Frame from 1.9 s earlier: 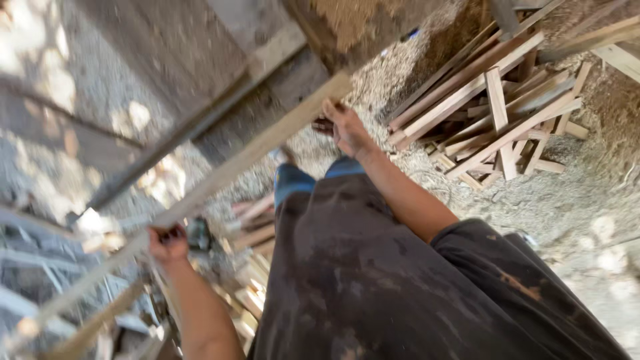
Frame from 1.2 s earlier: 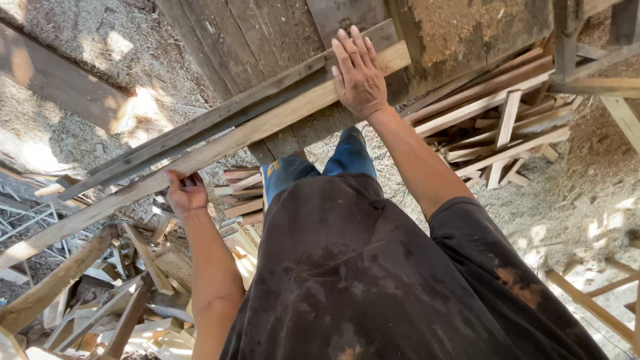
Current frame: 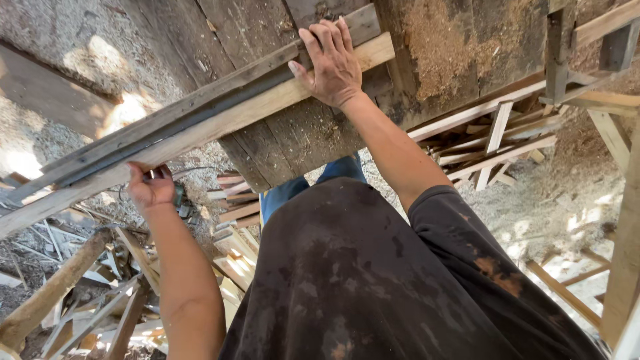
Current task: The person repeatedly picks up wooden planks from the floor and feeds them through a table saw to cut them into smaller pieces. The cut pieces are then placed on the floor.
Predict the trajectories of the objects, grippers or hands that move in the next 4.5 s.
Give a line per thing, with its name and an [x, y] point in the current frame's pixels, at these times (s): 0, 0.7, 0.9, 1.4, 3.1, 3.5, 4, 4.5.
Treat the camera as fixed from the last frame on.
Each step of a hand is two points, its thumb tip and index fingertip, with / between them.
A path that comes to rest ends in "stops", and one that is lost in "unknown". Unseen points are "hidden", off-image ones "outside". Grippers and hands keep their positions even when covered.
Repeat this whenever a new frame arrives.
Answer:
long wooden plank: [200, 133] [189, 99] [177, 84] [153, 58] outside [442, 35] [462, 43] outside
wooden saw sled with fence and metal plate: [270, 70] [251, 32] [242, 12] outside [304, 144] [304, 144] [304, 144] [299, 107]
left hand: [122, 157]/[129, 148] [95, 130]/[103, 122] [85, 117]/[96, 110] [64, 89]/[72, 79] [327, 107]/[301, 86] [340, 82]/[321, 71] [346, 128]/[319, 91] [325, 106]/[313, 48]
right hand: [292, 61]/[302, 28] [272, 17]/outside outside outside outside outside outside outside

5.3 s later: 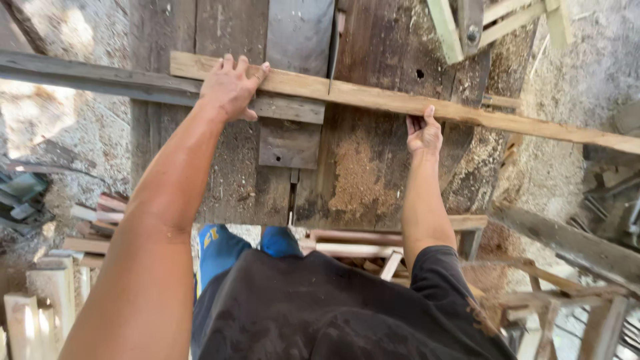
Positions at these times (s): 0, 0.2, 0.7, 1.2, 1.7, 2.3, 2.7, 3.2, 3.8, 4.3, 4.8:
long wooden plank: [410, 105] [484, 129] [436, 212] [380, 236] [374, 246] [369, 242] [352, 193] [348, 196] [375, 163] [374, 115] [441, 150]
wooden saw sled with fence and metal plate: [228, 98] [228, 93] [212, 184] [209, 218] [209, 218] [209, 218] [209, 218] [209, 218] [220, 170] [213, 114] [222, 132]
short cut wood piece: hidden [252, 69] [246, 163] [61, 312] [51, 320] hidden hidden hidden hidden hidden hidden
left hand: [257, 123]/[271, 61] [257, 116]/[272, 50] [257, 166]/[248, 140] [59, 314]/[44, 303] [118, 295]/[111, 295] [250, 262]/[240, 235] [239, 195]/[245, 168] [252, 197]/[247, 176] [249, 181]/[269, 134] [249, 131]/[276, 76] [252, 147]/[277, 89]
right hand: [435, 90]/[425, 89] [442, 99]/[434, 96] [396, 219]/[390, 212] [378, 238]/[371, 226] [362, 246]/[360, 238] [394, 241]/[375, 229] [396, 194]/[386, 185] [390, 194]/[382, 187] [395, 155]/[385, 152] [399, 99]/[390, 100] [413, 145]/[404, 135]

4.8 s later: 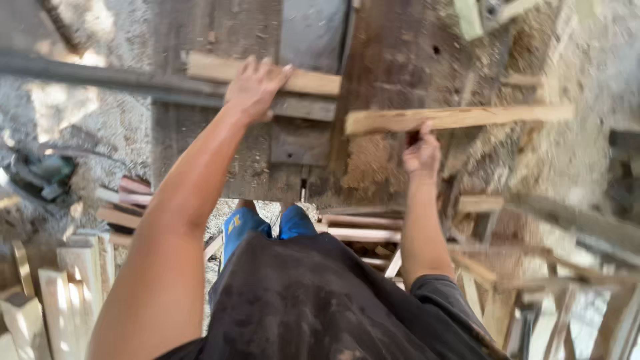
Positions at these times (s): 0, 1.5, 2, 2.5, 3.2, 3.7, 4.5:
long wooden plank: [460, 117] [374, 223] [361, 240] [393, 205] [368, 148] [356, 156] [349, 73]
wooden saw sled with fence and metal plate: [245, 100] [234, 156] [234, 156] [234, 156] [234, 156] [232, 164] [227, 78]
short cut wood piece: [264, 76] [166, 229] stops
left hand: [273, 117]/[297, 58] [197, 243]/[203, 244] [232, 272]/[237, 256] [232, 210]/[232, 194] [217, 129]/[221, 122] [276, 178]/[290, 142] [275, 89]/[294, 51]
right hand: [431, 113]/[422, 104] [337, 230]/[333, 221] [365, 238]/[341, 223] [413, 193]/[399, 182] [370, 144]/[363, 144] [370, 153]/[362, 154] [424, 71]/[413, 71]

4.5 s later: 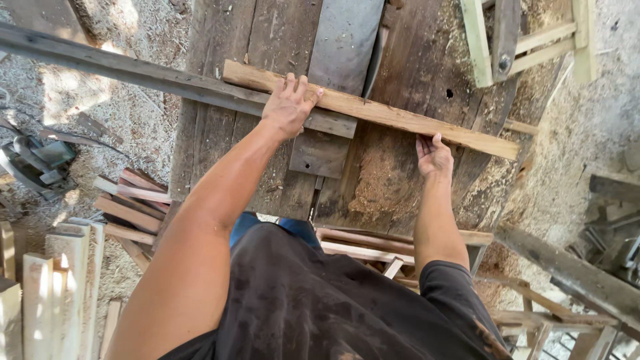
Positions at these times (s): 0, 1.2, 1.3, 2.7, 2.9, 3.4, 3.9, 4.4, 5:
long wooden plank: [372, 111] [401, 234] [386, 234] [326, 171] [320, 170] [318, 173] [311, 173] [321, 130] [392, 102]
wooden saw sled with fence and metal plate: [262, 103] [258, 190] [258, 190] [258, 190] [258, 190] [258, 190] [249, 186] [259, 138] [267, 89]
short cut wood piece: hidden hidden [142, 210] hidden hidden hidden hidden hidden [140, 232]
right hand: [441, 119]/[430, 116] [409, 252]/[410, 238] [399, 251]/[400, 238] [402, 180]/[395, 176] [398, 182]/[395, 178] [397, 189]/[401, 182] [388, 192]/[402, 185] [397, 162]/[402, 136] [406, 128]/[414, 104]

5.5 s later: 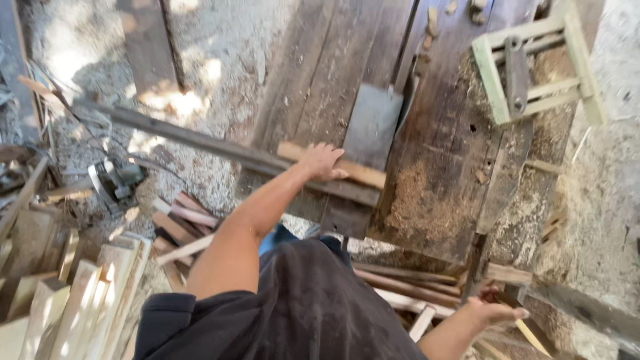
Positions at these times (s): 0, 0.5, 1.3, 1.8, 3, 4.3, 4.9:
short cut wood piece: [332, 165] [318, 163] hidden hidden hidden hidden hidden
pale rough-edged wooden plank: hidden hidden hidden outside outside [156, 355] [209, 187]
left hand: [341, 181]/[341, 152] [289, 180]/[290, 170] [152, 341]/[154, 334] outside outside [168, 307]/[176, 285] [243, 196]/[244, 180]
right hand: [529, 300]/[510, 288] [402, 158]/[416, 145] [337, 281]/[340, 281] [274, 295]/[280, 292] outside/[174, 355] [331, 289]/[328, 275] [379, 229]/[377, 225]

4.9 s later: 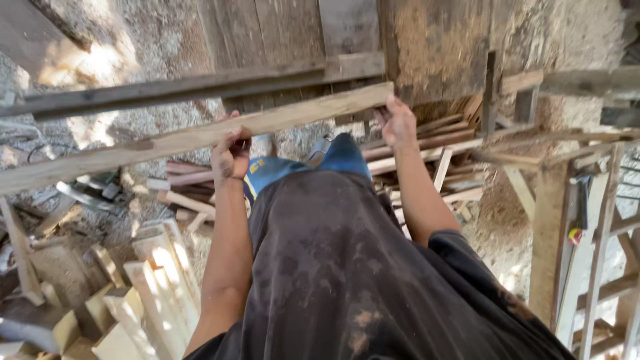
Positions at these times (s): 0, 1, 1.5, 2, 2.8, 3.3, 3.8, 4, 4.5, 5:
wooden saw sled with fence and metal plate: [285, 76] [284, 40] outside outside [300, 70] [300, 70] [300, 70] [300, 70] [306, 44] outside
pale rough-edged wooden plank: [200, 137] [239, 32] outside outside [265, 29] outside [403, 39] [403, 43] [404, 6] outside
left hand: [235, 132]/[224, 114] [219, 65]/[223, 78] [204, 76]/[204, 77] [172, 171]/[174, 170] [317, 93]/[312, 80] [366, 31]/[354, 10] [320, 63]/[308, 55] [331, 101]/[326, 52] [321, 83]/[329, 34] [309, 25]/outside
right hand: [391, 93]/[386, 90] [298, 35]/[316, 7] outside outside [375, 49]/[362, 18] [503, 4]/[491, 1] [424, 52]/[413, 56] [422, 57]/[411, 64] [417, 44]/[421, 14] outside

